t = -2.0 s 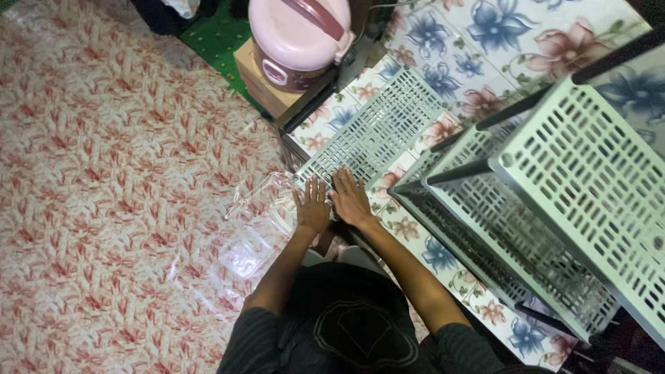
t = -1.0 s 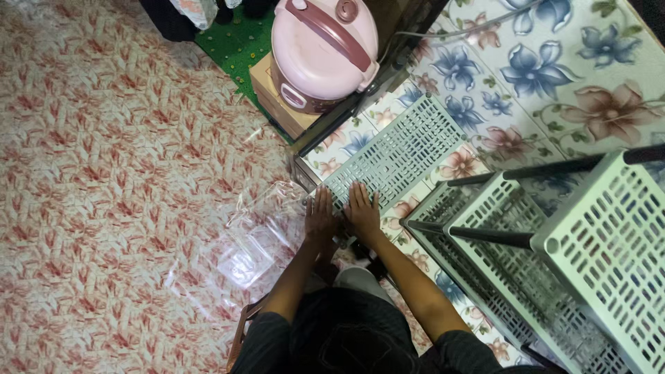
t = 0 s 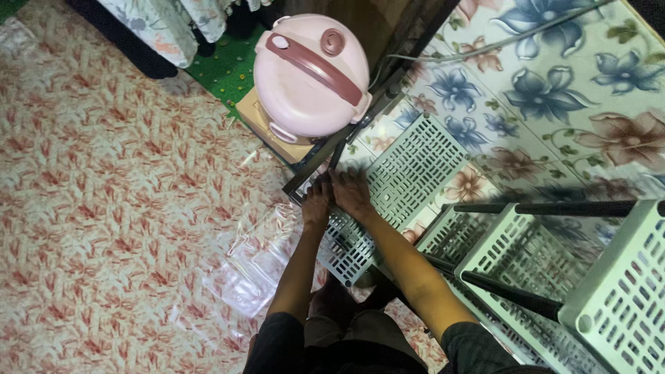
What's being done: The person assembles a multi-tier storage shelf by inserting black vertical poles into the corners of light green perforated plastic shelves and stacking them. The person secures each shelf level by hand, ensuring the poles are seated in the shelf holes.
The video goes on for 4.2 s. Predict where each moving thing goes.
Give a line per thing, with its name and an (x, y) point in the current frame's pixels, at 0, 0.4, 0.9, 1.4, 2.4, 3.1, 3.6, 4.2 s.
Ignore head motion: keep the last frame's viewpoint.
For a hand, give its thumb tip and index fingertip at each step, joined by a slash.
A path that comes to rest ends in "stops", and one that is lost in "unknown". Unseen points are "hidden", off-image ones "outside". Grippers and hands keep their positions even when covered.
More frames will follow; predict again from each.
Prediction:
black plastic pole: (329, 171) (336, 172) (349, 194) (549, 231) outside outside outside outside
left hand: (324, 200)/(324, 174) (327, 216)/(328, 195) (356, 222)/(351, 213) (524, 286)/(509, 240) (620, 339)/(654, 315) (626, 338)/(651, 307) (634, 343)/(653, 308) (662, 356)/outside
right hand: (336, 188)/(334, 170) (336, 187)/(330, 167) (346, 203)/(357, 171) (549, 293)/(565, 258) outside outside outside outside

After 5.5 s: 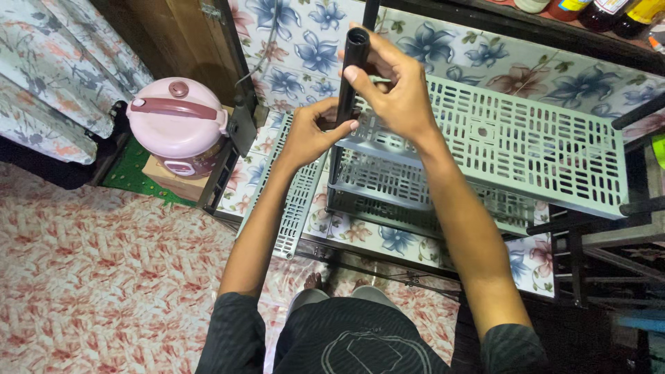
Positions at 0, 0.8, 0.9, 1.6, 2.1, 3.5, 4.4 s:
left hand: (356, 125)/(356, 106) (352, 130)/(350, 106) (351, 129)/(349, 107) (346, 127)/(345, 112) (343, 128)/(343, 112) (352, 127)/(353, 112) (353, 106)/(358, 93)
right hand: (350, 72)/(354, 30) (349, 71)/(346, 34) (347, 71)/(342, 46) (341, 95)/(336, 74) (338, 96)/(336, 74) (340, 102)/(336, 72) (346, 71)/(342, 45)

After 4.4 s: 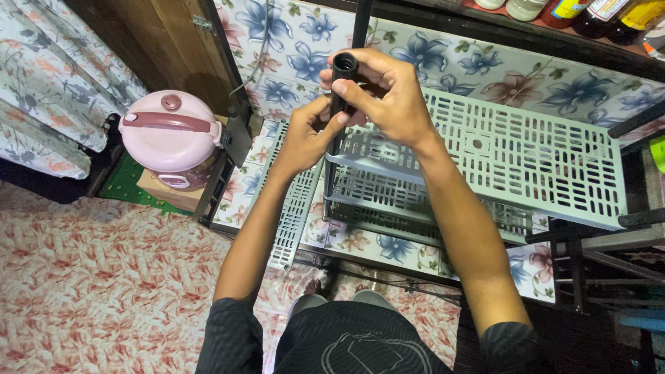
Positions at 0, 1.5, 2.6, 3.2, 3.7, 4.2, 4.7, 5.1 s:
black plastic pole: (339, 102) (352, 101) stops
left hand: (346, 116)/(351, 103) (345, 153)/(328, 125) (391, 190)/(389, 148) (403, 179)/(409, 141) (492, 196)/(500, 161) (463, 190)/(470, 154) (437, 169)/(449, 142) (419, 168)/(410, 134)
right hand: (336, 84)/(331, 57) (348, 131)/(349, 119) (498, 201)/(501, 175) (640, 233)/(646, 225) outside (623, 224)/outside (608, 223)/(630, 223) (582, 222)/(612, 213)

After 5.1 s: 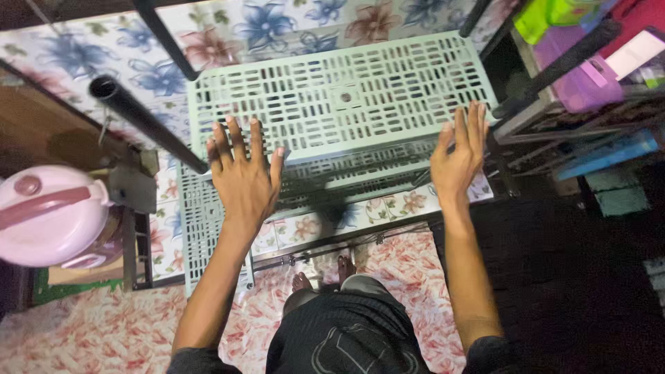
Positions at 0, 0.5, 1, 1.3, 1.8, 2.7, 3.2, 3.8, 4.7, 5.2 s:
light green perforated shelf: (206, 223) (206, 223) (206, 223) (206, 223) (206, 223) (206, 223) (206, 223) (187, 215) (93, 223) outside
left hand: (280, 152)/(253, 122) (260, 138)/(215, 117) (269, 148)/(234, 123) (262, 156)/(223, 128) (187, 177)/(160, 166) (234, 260)/(205, 253) (240, 263)/(211, 250) (229, 258)/(189, 259) (204, 276)/(159, 250) (65, 303)/outside
right hand: (448, 127)/(467, 106) (442, 104)/(457, 88) (319, 128)/(322, 102) (266, 118)/(266, 91) (199, 153)/(163, 133) (222, 246)/(208, 227) (237, 236)/(227, 221) (233, 217)/(250, 197) (164, 212)/(166, 208) (18, 261)/outside

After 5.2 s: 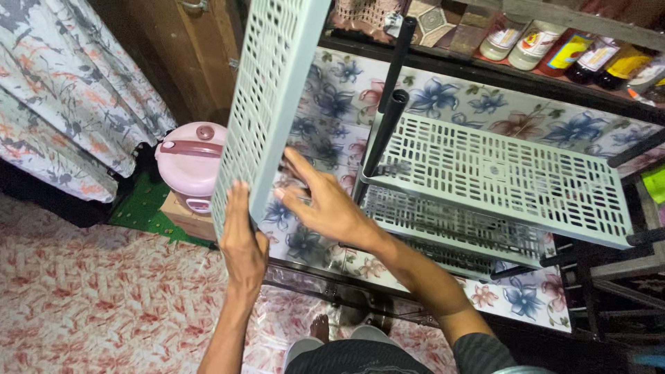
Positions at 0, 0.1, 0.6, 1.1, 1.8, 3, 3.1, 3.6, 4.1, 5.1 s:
light green perforated shelf: (262, 104) (265, 99) (442, 26) (623, 73) (614, 88) (606, 101) (604, 102) (609, 105) (608, 110) (539, 95)
left hand: (251, 231)/(242, 185) (250, 215)/(242, 164) (327, 102)/(367, 69) (489, 50)/(520, 37) (412, 50)/(458, 38) (403, 81)/(454, 56) (399, 80)/(454, 56) (396, 79)/(450, 54) (442, 116)/(467, 67) outside
right hand: (280, 190)/(284, 147) (298, 177)/(299, 131) (576, 41)/(552, 2) outside outside (661, 141)/(647, 112) (661, 146)/(646, 113) outside/(656, 115) (638, 166)/(652, 116) outside

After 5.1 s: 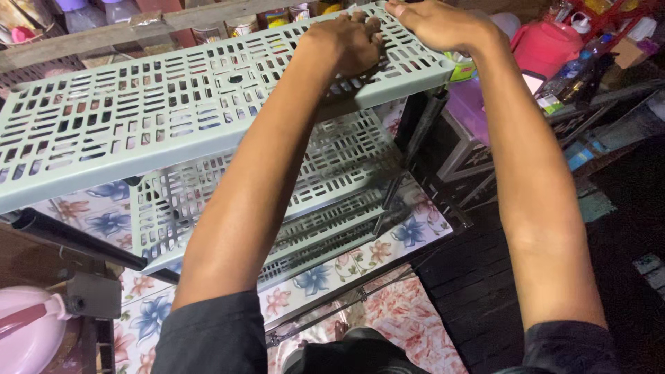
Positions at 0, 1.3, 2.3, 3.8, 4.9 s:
light green perforated shelf: (235, 88) (243, 99) (244, 98) (232, 103) (212, 103)
left hand: (378, 37)/(375, 23) (380, 51)/(384, 31) (386, 44)/(389, 21) (135, 125)/(134, 96) unknown
right hand: (394, 9)/(388, 8) (398, 15)/(395, 12) (403, 23)/(393, 25) (271, 91)/(270, 62) (65, 124)/(95, 105)

